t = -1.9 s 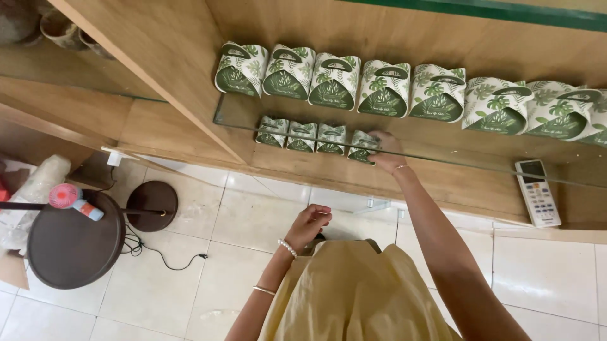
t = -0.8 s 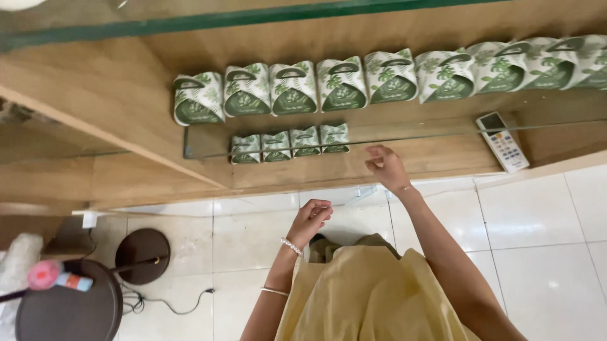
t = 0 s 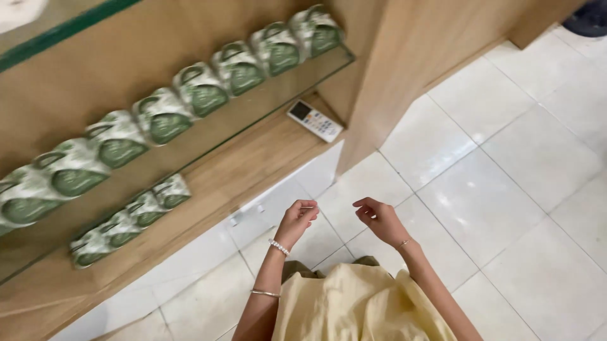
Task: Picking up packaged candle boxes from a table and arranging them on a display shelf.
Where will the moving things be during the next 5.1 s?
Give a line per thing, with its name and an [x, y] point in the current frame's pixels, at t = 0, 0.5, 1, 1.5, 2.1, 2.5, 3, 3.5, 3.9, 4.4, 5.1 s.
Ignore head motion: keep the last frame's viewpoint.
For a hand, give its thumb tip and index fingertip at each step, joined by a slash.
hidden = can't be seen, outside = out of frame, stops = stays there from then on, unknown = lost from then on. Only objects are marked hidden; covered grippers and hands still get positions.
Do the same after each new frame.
left hand: [315, 209]/[314, 205] [466, 184]/[461, 183] [570, 83]/[562, 85] outside outside outside outside outside outside outside outside
right hand: [360, 214]/[355, 207] [501, 190]/[496, 186] outside outside outside outside outside outside outside outside outside

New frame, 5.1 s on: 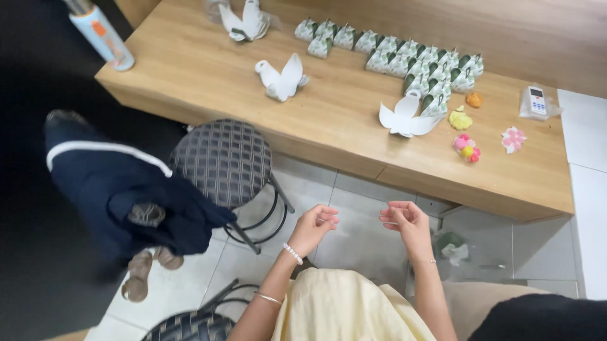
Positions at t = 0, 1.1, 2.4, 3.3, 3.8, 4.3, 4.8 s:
green leaf-print candle box: [433, 106] [431, 109] [421, 60] [319, 127] [244, 290] outside outside
white unfolded petal-shaped box: [406, 118] [394, 135] [361, 85] [361, 85] hidden hidden hidden
left hand: [331, 224]/[335, 214] [374, 137]/[365, 130] [412, 55]/[398, 57] [323, 143]/[294, 138] [262, 306]/[228, 317] outside outside
right hand: [395, 208]/[390, 205] [427, 114]/[442, 115] [429, 55]/[428, 57] [329, 105]/[308, 112] [232, 260]/[222, 272] outside outside

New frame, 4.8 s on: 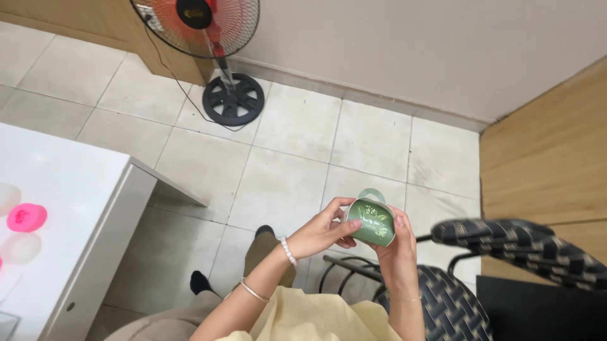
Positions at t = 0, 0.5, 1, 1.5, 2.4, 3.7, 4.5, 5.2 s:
green leaf-print candle box: [370, 221] [245, 60] outside outside outside outside outside outside
left hand: [357, 225]/[356, 205] [242, 78]/[247, 73] outside/[178, 7] outside outside outside outside outside
right hand: [402, 218]/[383, 207] [279, 56]/[266, 62] outside outside outside outside outside outside

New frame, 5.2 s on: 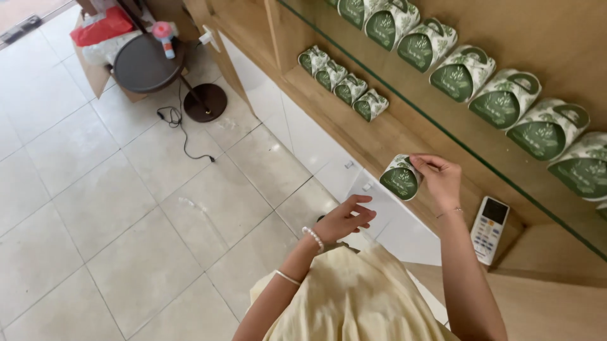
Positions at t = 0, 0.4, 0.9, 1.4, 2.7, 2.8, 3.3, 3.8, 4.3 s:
green leaf-print candle box: [401, 177] [388, 129] [382, 119] [386, 105] [417, 123] [417, 123] hidden hidden hidden
left hand: [371, 214]/[371, 202] [386, 176]/[380, 155] [376, 170]/[382, 155] [369, 167]/[378, 153] outside outside outside outside outside
right hand: [414, 158]/[413, 155] [396, 127]/[396, 126] [387, 127]/[389, 124] [390, 116]/[396, 113] outside outside outside outside outside

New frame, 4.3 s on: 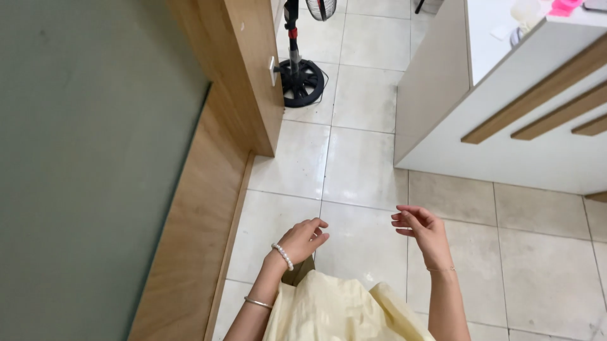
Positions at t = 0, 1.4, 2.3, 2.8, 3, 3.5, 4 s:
left hand: [327, 233]/[323, 226] outside outside outside outside outside outside
right hand: [407, 212]/[399, 208] outside outside outside outside outside outside

